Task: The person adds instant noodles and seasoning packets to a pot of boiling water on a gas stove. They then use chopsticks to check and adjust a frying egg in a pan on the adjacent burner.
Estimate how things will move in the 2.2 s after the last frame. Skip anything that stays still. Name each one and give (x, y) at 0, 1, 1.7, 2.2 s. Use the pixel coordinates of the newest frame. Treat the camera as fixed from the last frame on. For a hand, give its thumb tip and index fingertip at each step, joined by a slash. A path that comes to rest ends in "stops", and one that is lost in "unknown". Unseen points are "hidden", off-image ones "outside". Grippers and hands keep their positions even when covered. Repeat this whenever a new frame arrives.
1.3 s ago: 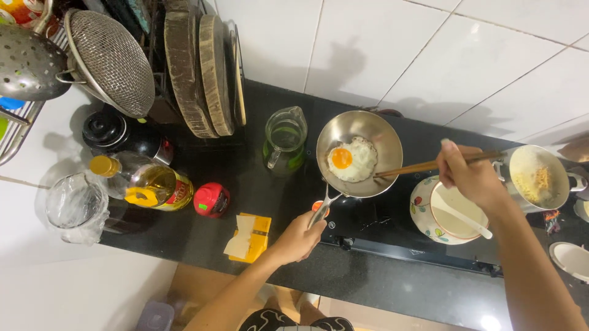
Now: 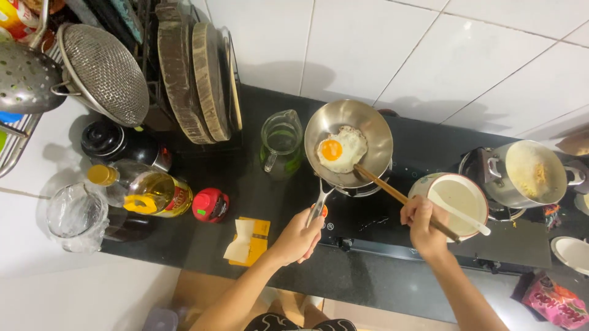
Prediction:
wooden chopsticks: (406, 202) (414, 198) (421, 195) (419, 189)
right hand: (424, 199)/(409, 216) (434, 195)/(417, 210) (439, 187)/(422, 208) (433, 171)/(419, 200)

